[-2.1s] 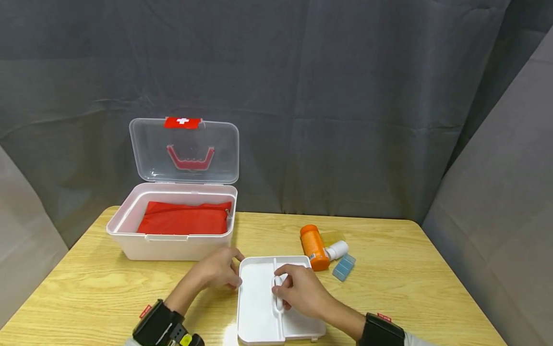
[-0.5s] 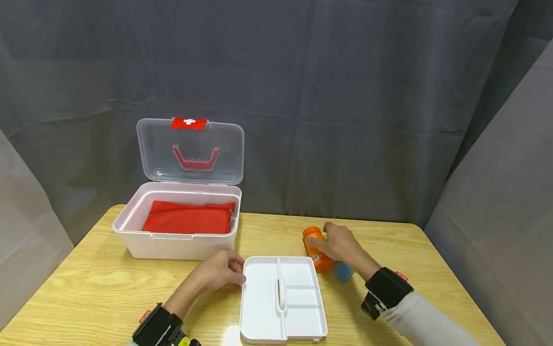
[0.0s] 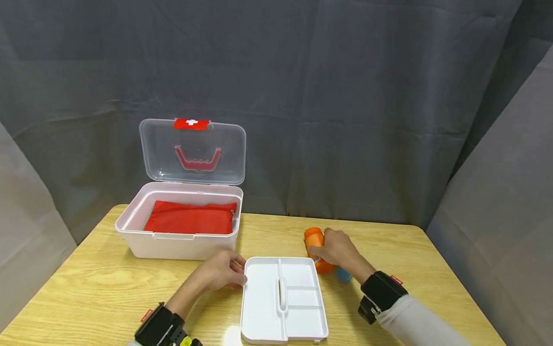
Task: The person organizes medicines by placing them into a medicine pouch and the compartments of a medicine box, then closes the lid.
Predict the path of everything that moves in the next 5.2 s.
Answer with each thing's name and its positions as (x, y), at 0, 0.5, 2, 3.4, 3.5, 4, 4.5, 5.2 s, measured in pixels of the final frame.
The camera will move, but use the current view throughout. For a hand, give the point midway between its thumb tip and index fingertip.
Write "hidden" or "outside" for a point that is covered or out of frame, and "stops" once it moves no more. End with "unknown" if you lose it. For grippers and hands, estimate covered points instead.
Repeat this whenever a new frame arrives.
orange pill bottle: (319, 251) (318, 250) (285, 250) (261, 291) stops
right hand: (325, 245) (324, 246) (293, 247) (266, 278) (265, 278) (264, 277) (264, 276) (272, 262)

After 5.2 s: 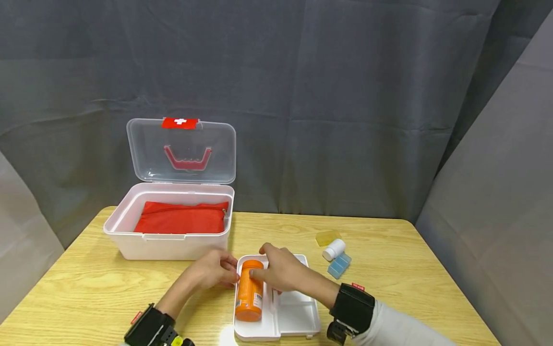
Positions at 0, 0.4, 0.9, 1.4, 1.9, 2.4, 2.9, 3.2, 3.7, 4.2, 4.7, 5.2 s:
blue pill organizer: (340, 265) (340, 265) (340, 265) (340, 265) (340, 265) (337, 269) (338, 272) (338, 272) (340, 273) (337, 274) (324, 269) (303, 278)
right hand: (264, 260) (285, 246) (319, 232) (340, 246) (345, 252) (346, 259) (345, 261) (344, 259) (345, 259) (342, 266) (329, 264) (311, 275)

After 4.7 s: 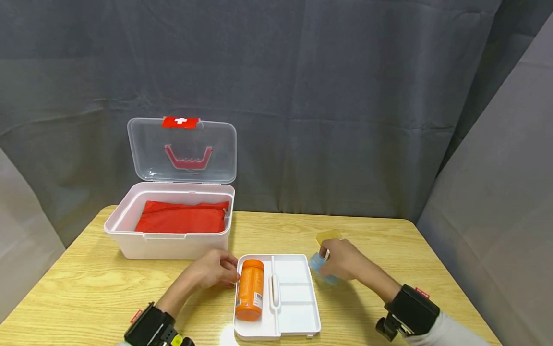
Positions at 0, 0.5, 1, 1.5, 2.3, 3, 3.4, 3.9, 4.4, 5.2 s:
blue pill organizer: (324, 269) (303, 278) (296, 305) (298, 311) (298, 316) stops
right hand: (330, 263) (312, 274) (305, 299) (306, 305) (306, 311) (305, 291) (313, 269) (328, 250) (340, 248) (340, 253)

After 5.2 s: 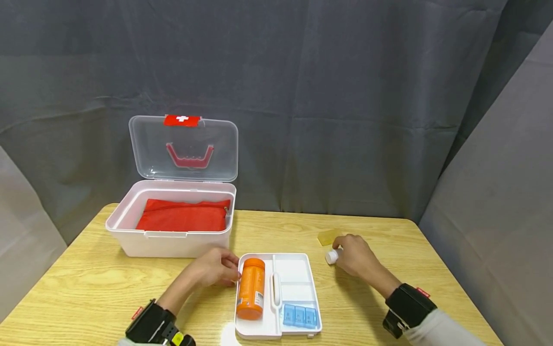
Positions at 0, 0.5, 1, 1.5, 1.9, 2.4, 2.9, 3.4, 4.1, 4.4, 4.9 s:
small white bottle: (334, 256) (334, 256) (334, 257) (326, 254) (310, 260) (295, 276) (295, 283) (295, 288) stops
right hand: (341, 253) (341, 254) (341, 256) (331, 253) (317, 259) (301, 276) (301, 282) (303, 286) (302, 286) (301, 283) (310, 253)

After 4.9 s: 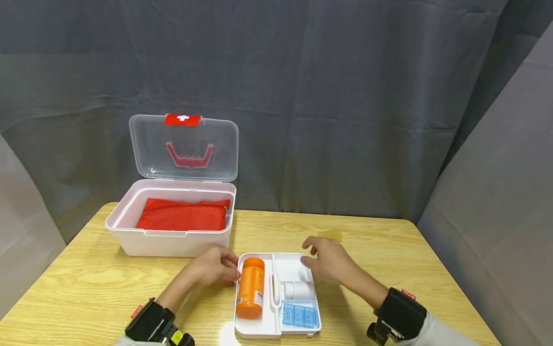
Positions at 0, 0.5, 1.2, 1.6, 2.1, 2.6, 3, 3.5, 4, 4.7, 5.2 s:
yellow pill organizer: (330, 235) (330, 235) (328, 237) (329, 241) (328, 244) (322, 246) (319, 243) (297, 257) (292, 267) stops
right hand: (310, 253) (329, 233) (339, 235) (340, 239) (341, 242) (331, 241) (322, 239) (304, 254) (301, 264) stops

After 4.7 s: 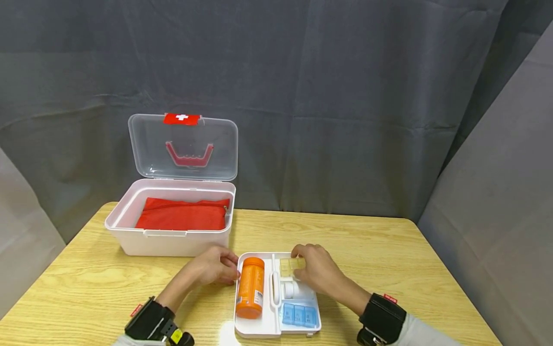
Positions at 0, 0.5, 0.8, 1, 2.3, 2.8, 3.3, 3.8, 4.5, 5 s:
white compartment tray: (276, 294) (276, 294) (276, 294) (276, 294) (276, 294) (276, 294) (276, 294) (277, 294) (278, 293) (273, 260)
orange pill bottle: (251, 287) (251, 287) (251, 287) (251, 287) (251, 287) (251, 287) (251, 287) (251, 287) (252, 288) (245, 262)
blue pill organizer: (300, 315) (300, 315) (300, 315) (300, 315) (300, 315) (300, 315) (300, 315) (300, 315) (300, 315) (296, 282)
small white bottle: (297, 289) (297, 289) (297, 289) (297, 289) (297, 289) (297, 289) (297, 289) (297, 289) (299, 289) (296, 257)
yellow pill organizer: (293, 267) (293, 268) (293, 269) (293, 269) (293, 269) (293, 269) (293, 269) (293, 269) (295, 268) (294, 237)
left hand: (249, 268) (249, 268) (249, 269) (249, 269) (263, 248) (286, 276) (288, 282) (285, 281) (283, 278) (286, 248)
right hand: (302, 264) (303, 260) (307, 252) (312, 253) (315, 264) (315, 263) (314, 263) (315, 264) (316, 263) (317, 237)

